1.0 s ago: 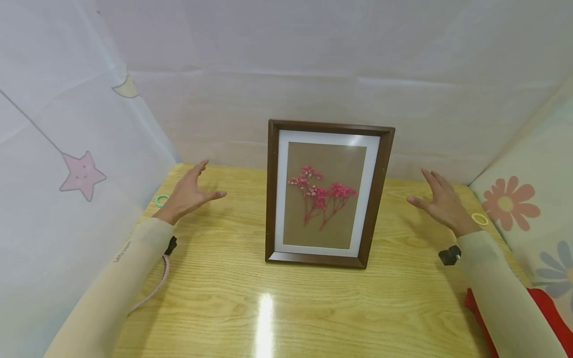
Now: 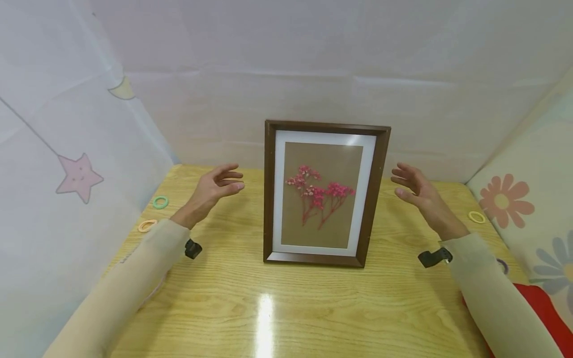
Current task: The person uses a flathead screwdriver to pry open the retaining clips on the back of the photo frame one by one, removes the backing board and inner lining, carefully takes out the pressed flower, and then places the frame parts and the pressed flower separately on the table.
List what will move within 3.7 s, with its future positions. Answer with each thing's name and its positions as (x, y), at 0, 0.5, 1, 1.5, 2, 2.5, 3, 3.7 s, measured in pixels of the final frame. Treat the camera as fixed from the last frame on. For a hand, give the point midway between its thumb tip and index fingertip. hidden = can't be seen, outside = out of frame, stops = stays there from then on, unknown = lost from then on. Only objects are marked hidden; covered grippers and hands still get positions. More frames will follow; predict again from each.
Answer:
left hand: (233, 175) (252, 181) (257, 185) (259, 189) (260, 189) (260, 188) (254, 182) (251, 192)
right hand: (389, 176) (373, 182) (366, 188) (365, 194) (366, 195) (365, 195) stops

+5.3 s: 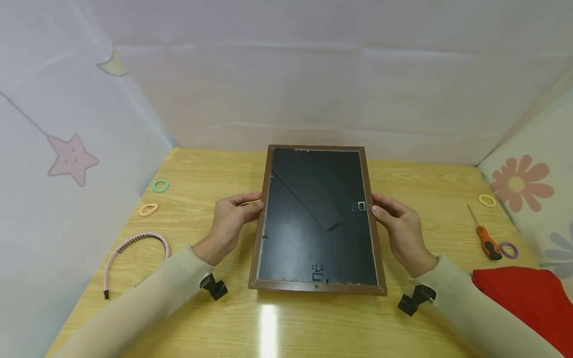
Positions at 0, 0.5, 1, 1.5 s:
brown wooden photo frame: (318, 212) (317, 225) (319, 236) (318, 247)
left hand: (255, 200) (257, 213) (260, 223) (261, 232)
right hand: (365, 200) (361, 214) (363, 227) (360, 235)

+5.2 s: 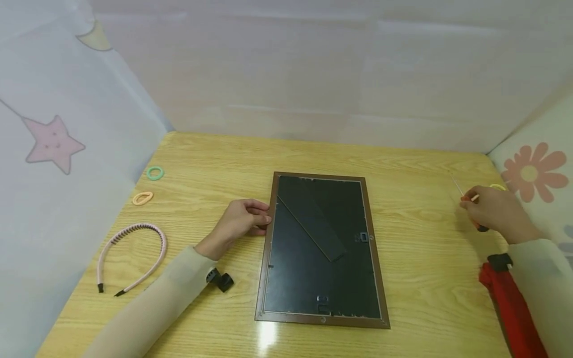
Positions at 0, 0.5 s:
orange and black screwdriver: (471, 208) (410, 188)
right hand: (454, 205) (396, 191)

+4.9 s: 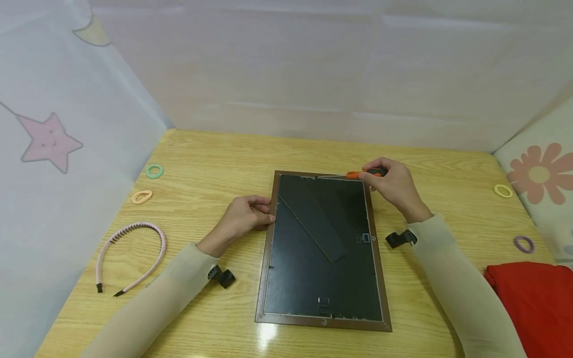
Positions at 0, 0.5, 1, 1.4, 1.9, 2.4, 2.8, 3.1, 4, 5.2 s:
orange and black screwdriver: (355, 175) (360, 180) (352, 197) (328, 236) (320, 257) (318, 263) (318, 264) (317, 267) (291, 259) (276, 250)
left hand: (267, 211) (266, 211) (266, 211) (265, 211) (263, 228) (263, 234) (261, 243) stops
right hand: (353, 173) (359, 178) (353, 194) (333, 232) (326, 259) (324, 269) (324, 271) (322, 275) (281, 263) (261, 254)

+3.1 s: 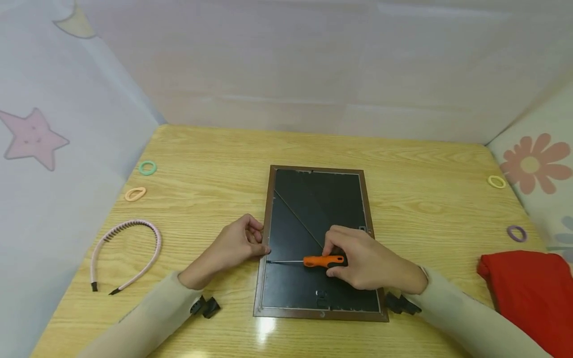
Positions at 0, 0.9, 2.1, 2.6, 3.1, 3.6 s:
orange and black screwdriver: (314, 262) (288, 254) (273, 245) (301, 238) (335, 216) (356, 194)
left hand: (258, 240) (259, 239) (257, 238) (260, 235) (261, 205) (264, 183)
right hand: (319, 269) (279, 259) (258, 250) (296, 236) (338, 212) (358, 193)

